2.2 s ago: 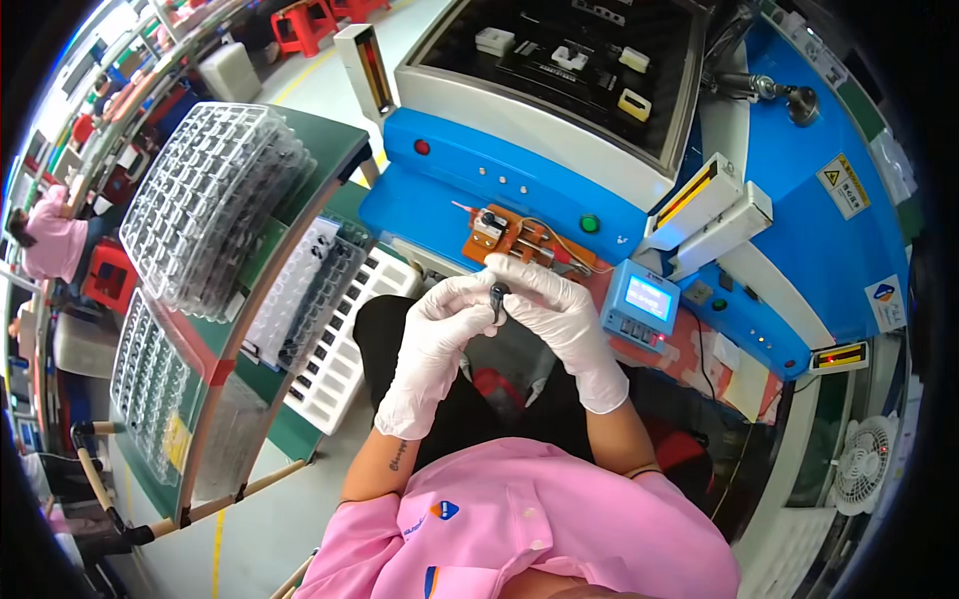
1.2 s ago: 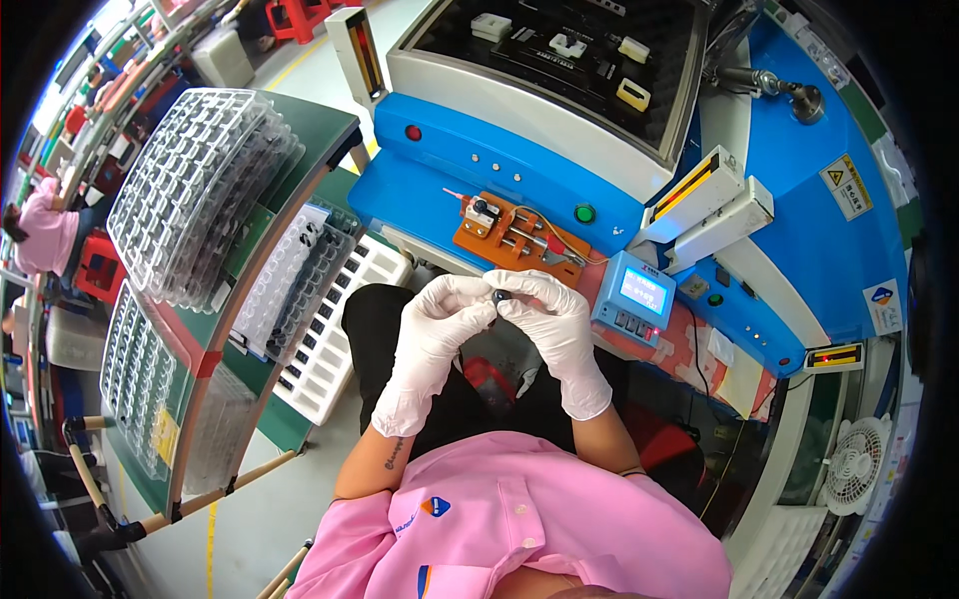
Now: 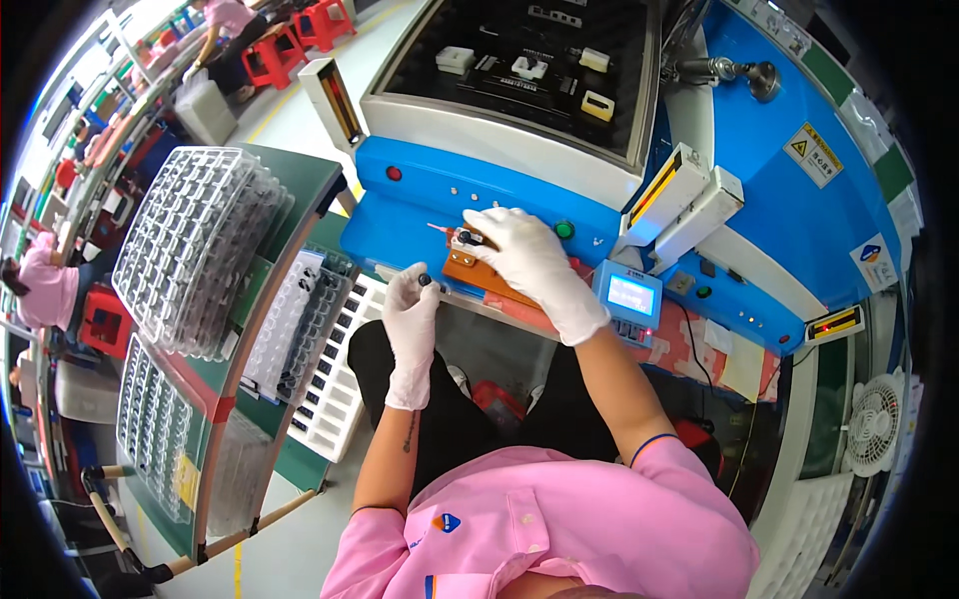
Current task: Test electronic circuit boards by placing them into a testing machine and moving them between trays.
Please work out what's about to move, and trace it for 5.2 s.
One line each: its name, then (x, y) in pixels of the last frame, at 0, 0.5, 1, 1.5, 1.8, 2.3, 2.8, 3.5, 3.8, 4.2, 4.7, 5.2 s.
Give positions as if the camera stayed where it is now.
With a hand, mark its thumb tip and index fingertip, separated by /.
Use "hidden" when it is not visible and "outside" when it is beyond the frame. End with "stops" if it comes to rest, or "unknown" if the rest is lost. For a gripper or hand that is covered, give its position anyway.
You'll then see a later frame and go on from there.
small black earbud: (424, 280) (466, 234) (467, 235) stops
small black earbud: (466, 237) (568, 209) (506, 259) (528, 42) (520, 50) (539, 65) (538, 63) (536, 59) (535, 57) hidden hidden hidden
small black earbud: (530, 64) (530, 64) (530, 64) hidden hidden hidden hidden hidden hidden hidden (91, 284) (135, 278)
left hand: (435, 285)/(423, 267) (472, 240)/(461, 220) (475, 240)/(430, 218) (422, 204)/(403, 167) (414, 220)/(387, 176) (428, 213)/(396, 169) (423, 198)/(412, 165) (414, 199)/(403, 168) (503, 273)/(486, 239) (462, 297)/(461, 287) (116, 272)/(109, 255) (139, 265)/(138, 257)
right hand: (474, 242)/(475, 220) (553, 217)/(554, 192) (509, 268)/(504, 248) (525, 46)/(524, 49) (519, 44)/(520, 53) (535, 62)/(548, 66) (551, 34)/(553, 28) (577, 228)/(580, 194) (558, 281)/(558, 251) (660, 373)/(670, 347) unknown

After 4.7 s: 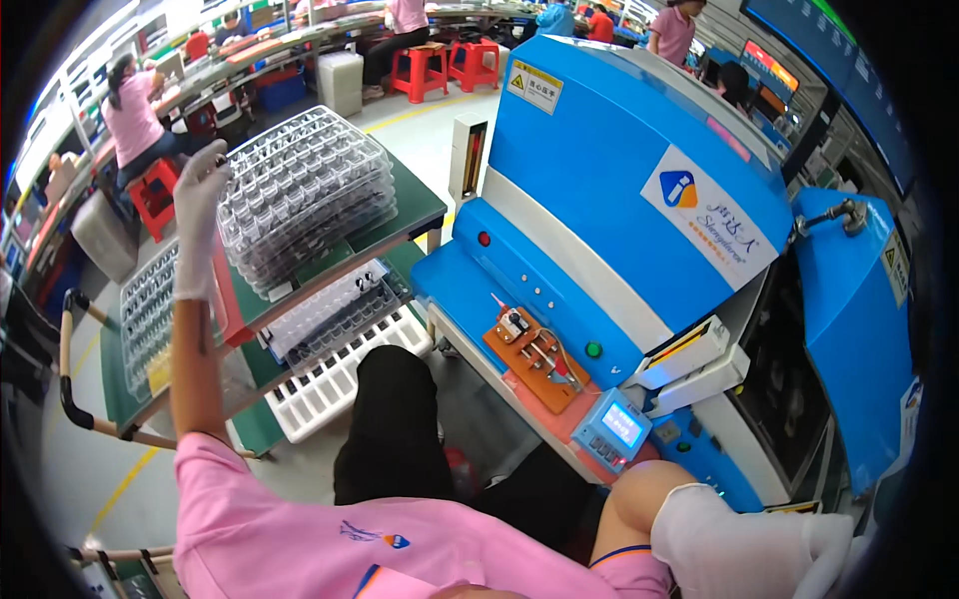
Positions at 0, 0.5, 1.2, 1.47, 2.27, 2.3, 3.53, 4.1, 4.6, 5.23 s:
small black earbud: (512, 322) (512, 322) (512, 322) (512, 322) (512, 322) (512, 322) (519, 317) (595, 377) (656, 411) (786, 359)
small black earbud: (222, 160) (242, 184) hidden hidden hidden hidden hidden hidden hidden hidden
small black earbud: hidden hidden hidden hidden hidden hidden (479, 313) (520, 313) (530, 322) (521, 320)
left hand: (230, 166)/(232, 148) (242, 174)/(244, 167) (126, 291)/(125, 287) (130, 325)/(128, 322) (129, 316)/(124, 310) (120, 316)/(115, 311) (482, 320)/(480, 304) (525, 321)/(513, 295) (512, 304)/(493, 277) (484, 259)/(484, 268)

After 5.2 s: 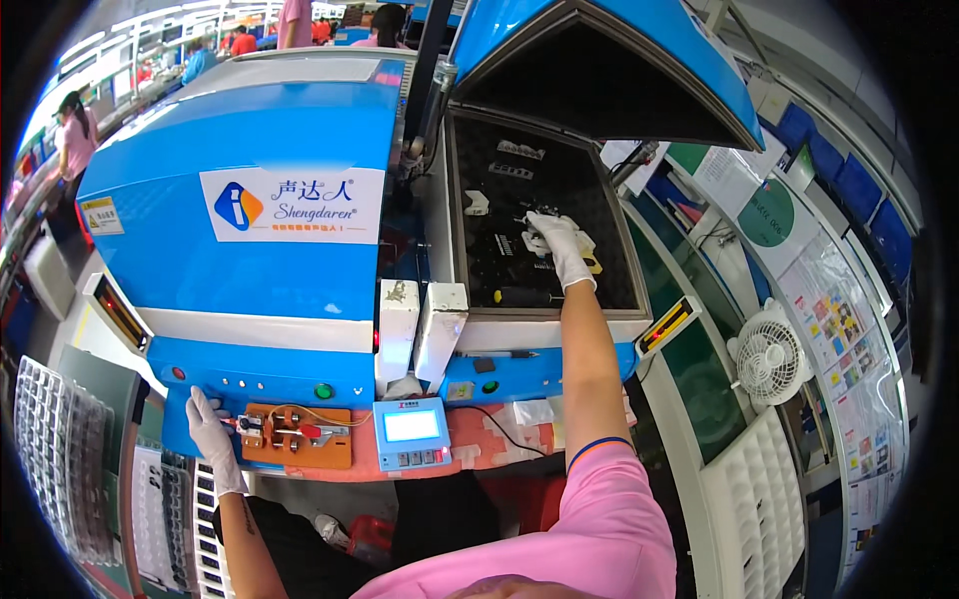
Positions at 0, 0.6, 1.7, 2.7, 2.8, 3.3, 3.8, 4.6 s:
small black earbud: (529, 222) hidden (538, 240) hidden hidden hidden hidden hidden
left hand: (195, 389)/(206, 392) (195, 391)/(205, 393) (501, 424)/(495, 388) unknown
right hand: (530, 210)/(527, 217) (534, 235)/(540, 226) (610, 367)/(624, 345) (355, 394)/(347, 380) stops

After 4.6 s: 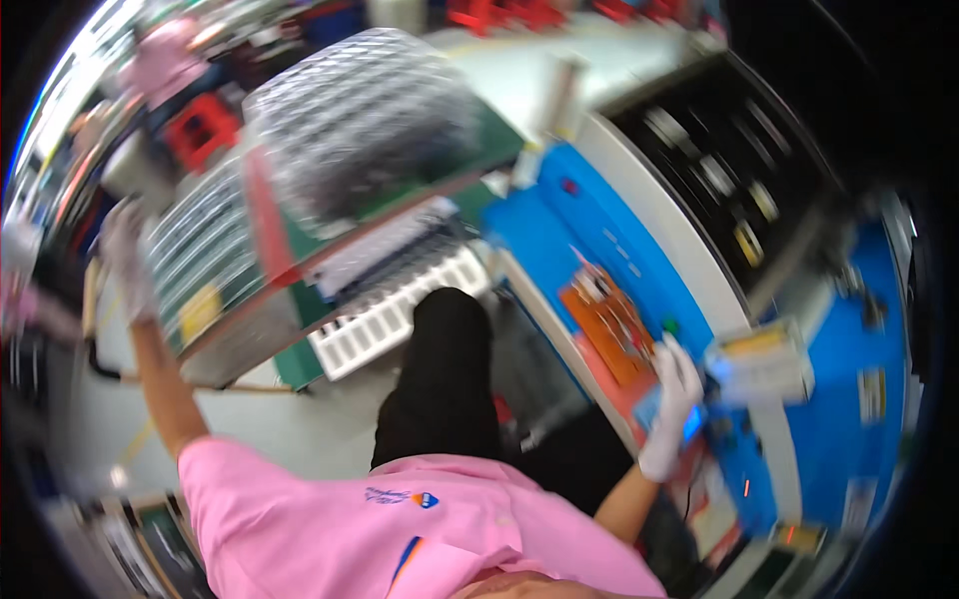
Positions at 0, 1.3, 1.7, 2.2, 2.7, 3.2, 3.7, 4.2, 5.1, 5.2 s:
small black earbud: (715, 172) (715, 172) (715, 172) hidden hidden hidden hidden hidden (313, 99) (311, 101)
small black earbud: (592, 285) (658, 295) (634, 321) (669, 140) (720, 148) (721, 159) (721, 174) (721, 174) hidden hidden
left hand: (136, 210)/(141, 195) (586, 276)/(582, 259) (582, 281)/(571, 247) (558, 231)/(553, 193) (556, 235)/(555, 189) (557, 235)/(557, 187) (551, 232)/(559, 188) (568, 251)/(582, 213) (317, 86)/(311, 85) (316, 92)/(309, 92)
right hand: (667, 354)/(668, 339) (644, 297)/(657, 282) (627, 327)/(638, 316) (668, 146)/(670, 153) (715, 144)/(713, 156) (721, 163)/(737, 164) (656, 336)/(676, 307) (661, 323)/(663, 297) (694, 353)/(698, 333) (692, 352)/(695, 331)

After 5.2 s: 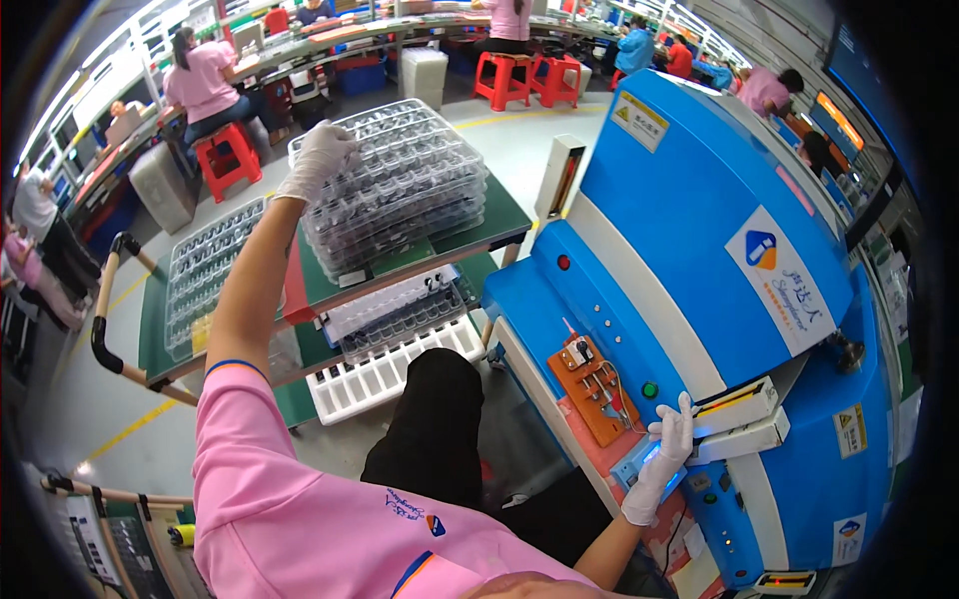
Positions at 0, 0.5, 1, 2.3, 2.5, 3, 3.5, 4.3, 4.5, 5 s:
small black earbud: (577, 352) (577, 352) (577, 352) (655, 380) (652, 408) (676, 443) (820, 427) (809, 446) stops
left hand: (358, 145)/(352, 143) (181, 239)/(181, 235) (169, 256)/(169, 250) (576, 351)/(577, 327) (580, 350)/(577, 317) (574, 341)/(558, 300) (548, 288)/(544, 282) (551, 287)/(547, 281) (568, 296)/(565, 284) (662, 536)/(695, 509)
right hand: (674, 415)/(678, 397) (667, 412)/(669, 397) (656, 410)/(662, 396) (634, 376)/(650, 361) (640, 411)/(650, 397) (672, 454)/(677, 436) (826, 425)/(821, 423) (835, 445)/(832, 448) (797, 524)/(788, 530) (729, 577)/(748, 577)

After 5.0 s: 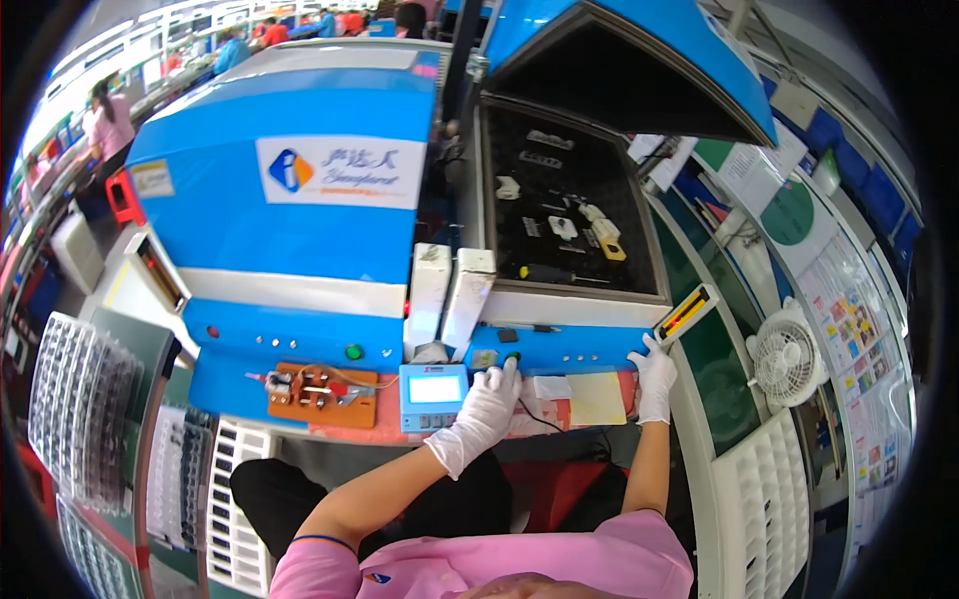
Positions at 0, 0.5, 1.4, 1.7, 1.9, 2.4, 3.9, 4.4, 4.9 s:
small black earbud: (279, 382) (279, 382) (279, 382) (279, 382) (279, 382) (279, 382) (364, 367) (237, 343) (295, 184)
left hand: (521, 409)/(517, 366) (446, 399)/(439, 365) (39, 387)/(36, 389) unknown
right hand: (630, 354)/(647, 336) (460, 369)/(444, 343) (382, 358)/(376, 345) (388, 357)/(382, 344) (385, 356)/(379, 344) (375, 365)/(367, 355) (357, 375)/(354, 356) (248, 332)/(246, 321) (295, 176)/(301, 181)

